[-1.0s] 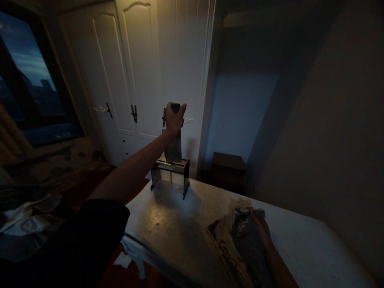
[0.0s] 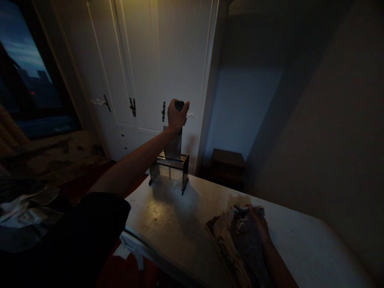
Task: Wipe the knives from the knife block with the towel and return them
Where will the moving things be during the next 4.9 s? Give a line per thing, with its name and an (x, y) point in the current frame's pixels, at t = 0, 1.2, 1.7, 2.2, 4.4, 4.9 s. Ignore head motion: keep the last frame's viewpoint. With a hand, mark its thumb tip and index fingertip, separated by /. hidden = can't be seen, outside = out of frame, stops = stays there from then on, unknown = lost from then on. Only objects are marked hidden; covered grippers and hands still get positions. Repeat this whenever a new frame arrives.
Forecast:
black-handled cleaver: (173, 138) (175, 145) (176, 148) stops
black-handled honing steel: hidden (168, 141) (168, 141) (168, 143) (161, 123) (216, 175)
left hand: (191, 100)/(182, 106) (181, 143)/(178, 144) (183, 146)/(179, 146) (174, 150)/(172, 144) (168, 103)/(162, 102) (214, 156)/(207, 148)

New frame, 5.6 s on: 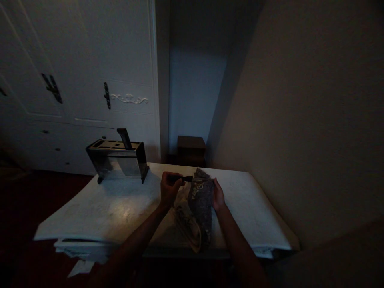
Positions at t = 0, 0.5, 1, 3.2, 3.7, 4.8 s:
black-handled honing steel: (188, 179) (206, 181) (213, 187) (196, 183) (195, 181) (192, 172)
patterned gray and beige towel: (196, 208) (199, 209) (199, 209) (204, 206) (204, 205) (202, 204)
left hand: (182, 178)/(175, 176) (191, 191)/(187, 189) (198, 190)/(199, 190) (181, 181)/(183, 180) (178, 175)/(180, 174) (178, 172)/(177, 170)
right hand: (213, 178)/(203, 178) (213, 180)/(209, 179) (213, 179)/(207, 180) (226, 179)/(225, 185) (225, 179)/(223, 182) (220, 178)/(218, 178)

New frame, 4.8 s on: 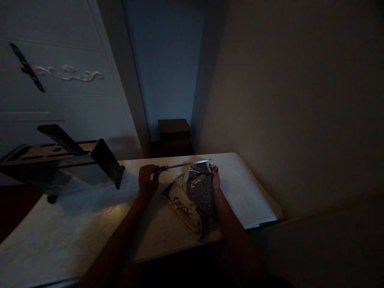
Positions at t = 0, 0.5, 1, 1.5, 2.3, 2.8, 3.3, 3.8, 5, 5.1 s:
black-handled honing steel: (177, 166) (184, 168) (189, 169) (193, 170) (196, 172) (190, 174) (188, 172) (191, 169) (184, 175) (186, 175)
patterned gray and beige towel: (192, 198) (190, 199) (190, 202) (189, 205) (193, 207) (193, 206) (194, 204) hidden (197, 203) (198, 201)
left hand: (160, 170)/(158, 167) (167, 173)/(166, 171) (172, 176)/(172, 175) (175, 178)/(176, 176) (180, 184)/(184, 179) (175, 180)/(178, 177) (171, 178)/(173, 177) (173, 178)/(174, 176) (170, 179)/(171, 174) (169, 179)/(170, 174)
right hand: (209, 167)/(206, 166) (209, 164)/(201, 164) (199, 174)/(198, 163) (193, 173)/(191, 165) (193, 172)/(193, 170) (198, 169)/(196, 168) (203, 168)/(201, 168) unknown

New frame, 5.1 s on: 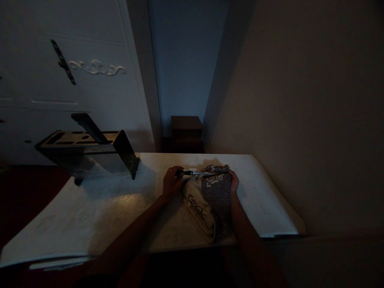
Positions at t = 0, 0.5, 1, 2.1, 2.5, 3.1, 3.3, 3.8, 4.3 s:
right hand: (227, 170)/(225, 168) (231, 170)/(228, 167) (223, 168)/(219, 167) stops

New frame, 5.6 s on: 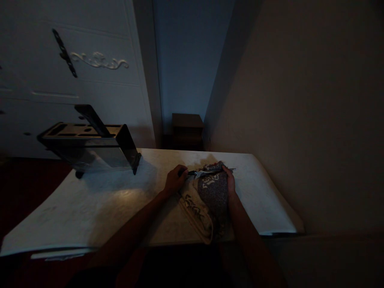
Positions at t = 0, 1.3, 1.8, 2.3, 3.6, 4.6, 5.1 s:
black-handled honing steel: (202, 172) (201, 174) (199, 170) (193, 166) (219, 164) (221, 166) (224, 167)
patterned gray and beige towel: (207, 200) (207, 201) (207, 199) (212, 192) (196, 211) (196, 215) (198, 216)
left hand: (187, 171)/(187, 170) (186, 173)/(187, 172) (182, 169)/(183, 166) (176, 165)/(177, 161) (197, 179)/(196, 171) (199, 187)/(201, 174) (204, 189)/(207, 178)
right hand: (221, 166)/(216, 165) (221, 168)/(218, 167) (223, 167)/(221, 166) (236, 167)/(232, 166) (200, 172)/(200, 168) (201, 172)/(204, 174) (207, 170)/(207, 183)

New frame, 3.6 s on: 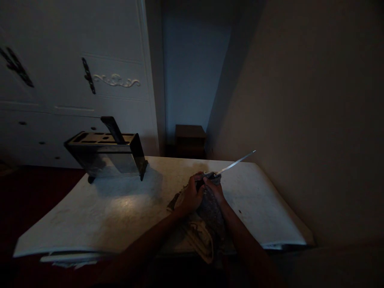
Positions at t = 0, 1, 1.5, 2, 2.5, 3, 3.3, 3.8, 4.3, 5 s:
black-handled honing steel: (223, 170) (225, 173) (228, 173) (225, 172) (221, 176) (220, 174) (219, 173) (219, 175) (215, 174) (202, 189)
patterned gray and beige towel: (202, 218) (202, 221) stops
left hand: (202, 185)/(201, 177) (204, 194)/(206, 181) (209, 195)/(211, 185) (206, 191)/(204, 183) (204, 190)/(203, 181) (207, 191)/(204, 181) (204, 190)/(204, 180) (201, 187)/(202, 181) (196, 184)/(197, 181) (178, 205)/(178, 198)
right hand: (205, 178)/(204, 174) (206, 178)/(208, 181) (212, 176)/(212, 189) (210, 174)/(213, 176) (208, 176)/(205, 177) (206, 178)/(204, 177) (205, 178)/(202, 177) (203, 180)/(199, 177) (204, 181)/(200, 178) (208, 183)/(206, 180)

